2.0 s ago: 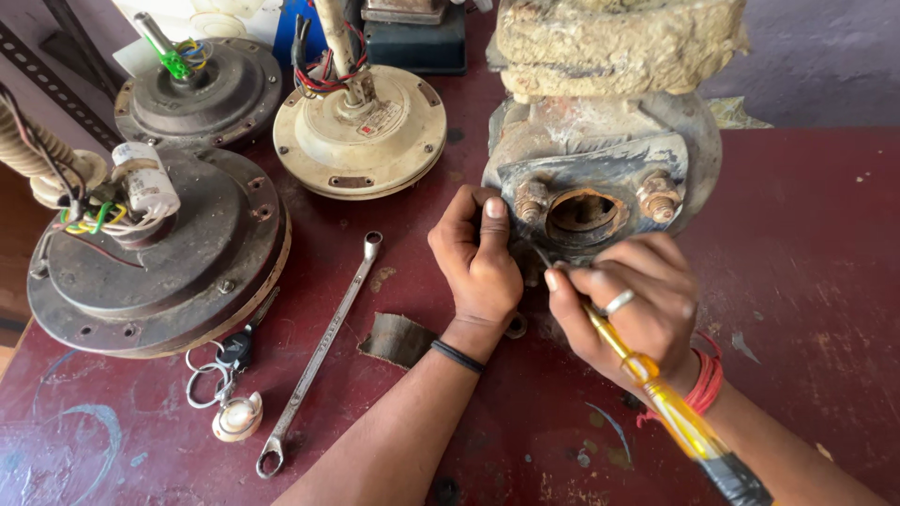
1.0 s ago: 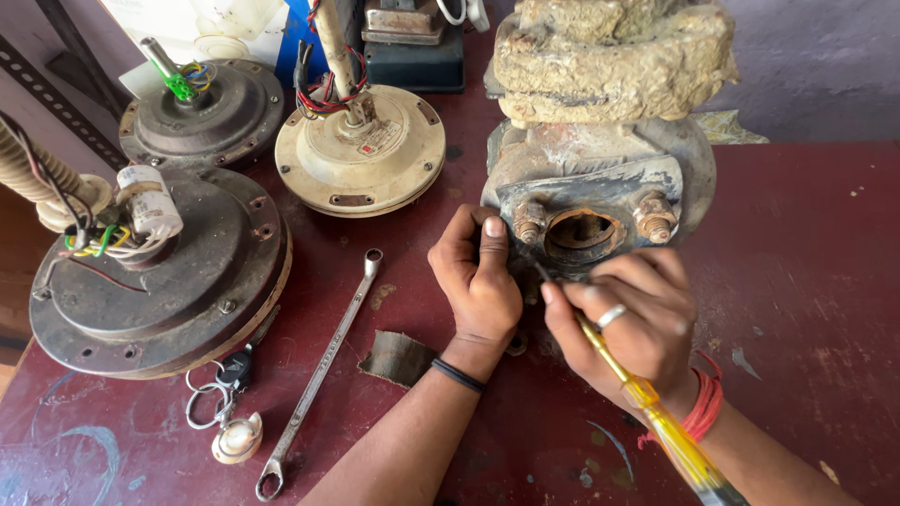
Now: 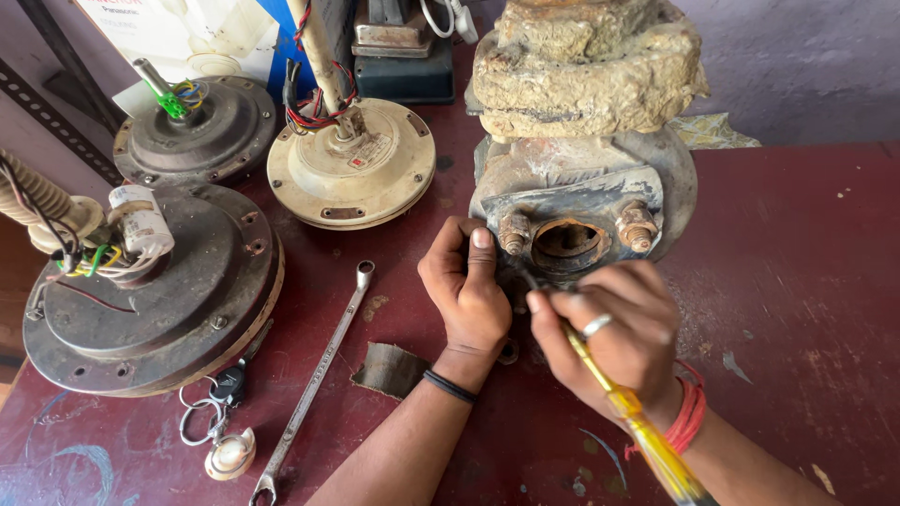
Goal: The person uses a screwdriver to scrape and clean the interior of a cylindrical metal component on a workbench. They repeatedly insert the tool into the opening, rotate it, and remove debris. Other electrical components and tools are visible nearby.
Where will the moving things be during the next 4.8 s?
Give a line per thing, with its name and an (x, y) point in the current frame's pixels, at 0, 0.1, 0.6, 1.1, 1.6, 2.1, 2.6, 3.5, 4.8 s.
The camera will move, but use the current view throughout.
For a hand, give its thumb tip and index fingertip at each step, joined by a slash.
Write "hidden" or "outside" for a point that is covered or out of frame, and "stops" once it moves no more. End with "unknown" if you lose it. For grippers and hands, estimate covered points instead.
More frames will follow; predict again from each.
yellow-handled screwdriver: (630, 408) (619, 406) (617, 404) (624, 397) (633, 394) (640, 404) (635, 404) (607, 404) (619, 402)
right hand: (528, 299)/(548, 312) (534, 298)/(551, 312) (532, 303)/(549, 313) (534, 295)/(555, 310) (541, 290)/(570, 315) (540, 296)/(565, 325) (544, 301)/(570, 322) (529, 293)/(551, 315) (524, 285)/(551, 320)

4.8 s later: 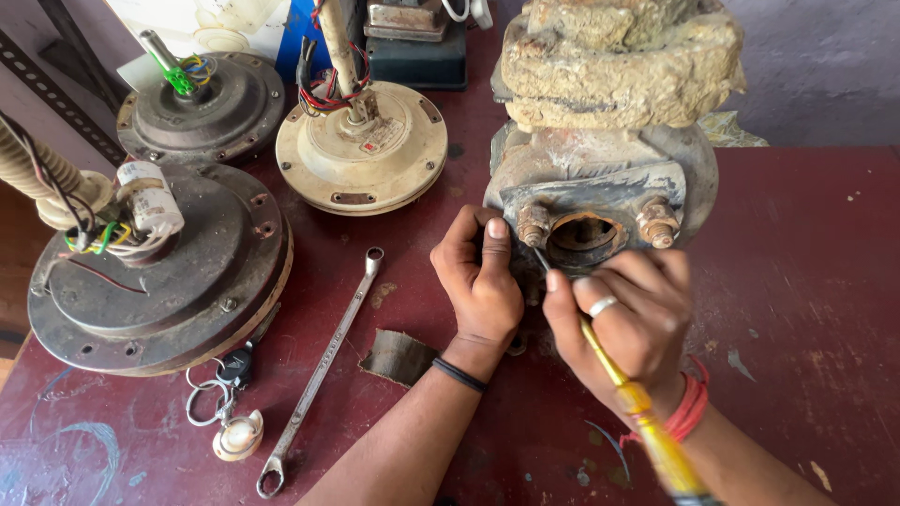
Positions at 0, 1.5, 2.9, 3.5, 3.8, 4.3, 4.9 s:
yellow-handled screwdriver: (634, 399) (647, 434) outside outside (886, 491) (676, 502) (589, 488)
left hand: (496, 216)/(503, 236) (540, 235)/(523, 209) (662, 394)/(652, 420) (733, 290)/(728, 278) (713, 170)/(712, 118) (670, 163)/(689, 129) (629, 171)/(642, 145)
right hand: (543, 279)/(568, 315) (582, 288)/(589, 284) (675, 480)/(704, 474) (786, 397)/(705, 354) (847, 291)/(803, 239) (686, 242)/(683, 201) (656, 260)/(677, 204)

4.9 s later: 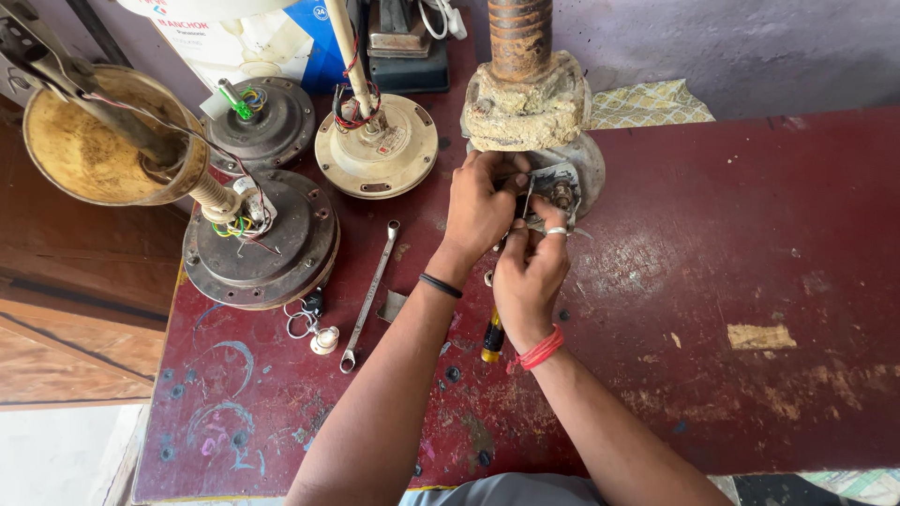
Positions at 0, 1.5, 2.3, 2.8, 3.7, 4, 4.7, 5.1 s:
yellow-handled screwdriver: (496, 326) (581, 207) (585, 200) (583, 208) (590, 204) (581, 205) stops
left hand: (516, 181)/(520, 168) (552, 161)/(531, 168) (558, 162)/(533, 172) (554, 161)/(534, 173) (550, 162)/(535, 169) (563, 166)/(534, 173) stops
right hand: (523, 227)/(530, 200) (587, 223)/(579, 195) (590, 212)/(580, 187) (594, 219)/(580, 187) (598, 217)/(587, 190) (588, 225)/(580, 196) stops

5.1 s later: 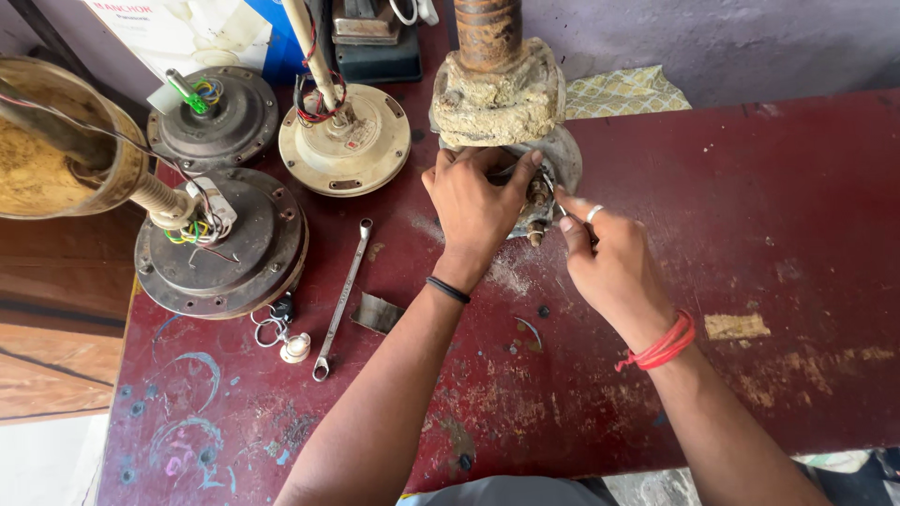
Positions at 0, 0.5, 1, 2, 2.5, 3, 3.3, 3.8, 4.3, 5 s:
yellow-handled screwdriver: (558, 205) (561, 201) (560, 195) (567, 208) (565, 208) (564, 207) (565, 204) (574, 205) (583, 199) (583, 200)
left hand: (538, 155)/(508, 168) (541, 157)/(512, 170) (541, 156)/(511, 169) (538, 157)/(513, 168) (538, 156)/(513, 167) (540, 167)/(524, 159) (543, 157)/(522, 162) (542, 158)/(524, 158) (554, 160)/(526, 161) (558, 160)/(526, 160)
right hand: (565, 218)/(556, 187) (571, 214)/(562, 184) (564, 202)/(554, 171) (574, 210)/(561, 183) (576, 212)/(561, 180) (568, 221)/(560, 184) (571, 221)/(562, 185) (578, 219)/(567, 190) (590, 217)/(578, 183) (595, 219)/(577, 187)

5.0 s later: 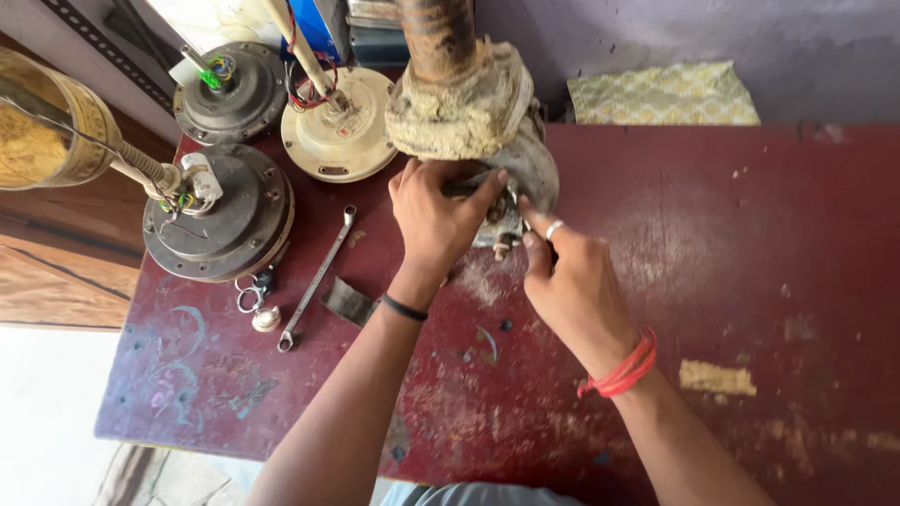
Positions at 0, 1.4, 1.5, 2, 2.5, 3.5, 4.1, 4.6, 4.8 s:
right hand: (531, 241)/(521, 207) (520, 233)/(509, 201) (520, 232)/(509, 201) (527, 229)/(516, 200) (537, 224)/(522, 203) (529, 220)/(512, 191) (529, 233)/(514, 208) (529, 225)/(515, 198) (532, 217)/(516, 191)

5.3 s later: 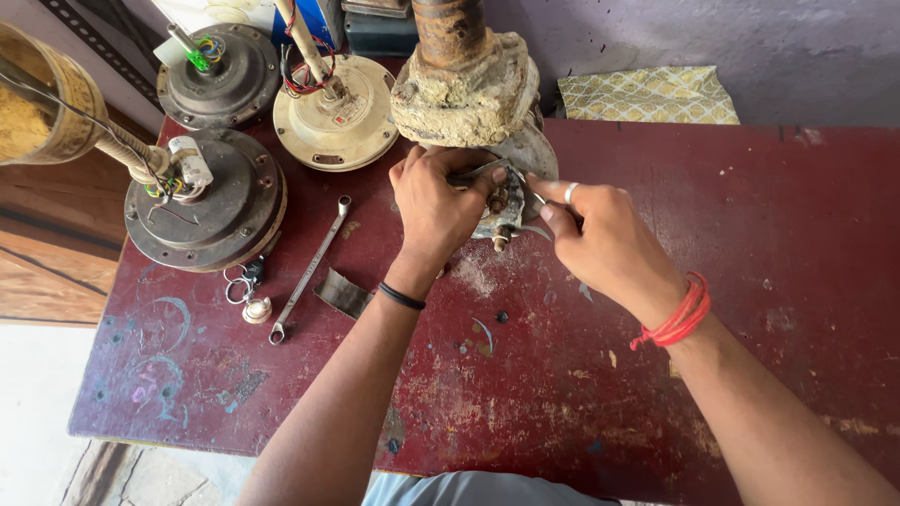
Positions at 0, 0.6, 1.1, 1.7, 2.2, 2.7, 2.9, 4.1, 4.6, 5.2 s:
yellow-handled screwdriver: (539, 198) (541, 195) (544, 204) (536, 208) (523, 204) (520, 209) (514, 197) hidden hidden hidden
left hand: (501, 176)/(490, 164) (503, 175)/(488, 161) (502, 173)/(486, 162) (501, 172)/(485, 161) (493, 171)/(485, 160) (487, 163)/(479, 158) stops
right hand: (555, 213)/(533, 183) (559, 213)/(536, 181) (550, 209)/(528, 176) (545, 218)/(527, 188) (542, 216)/(519, 177) (542, 224)/(513, 181) (549, 222)/(519, 179) stops

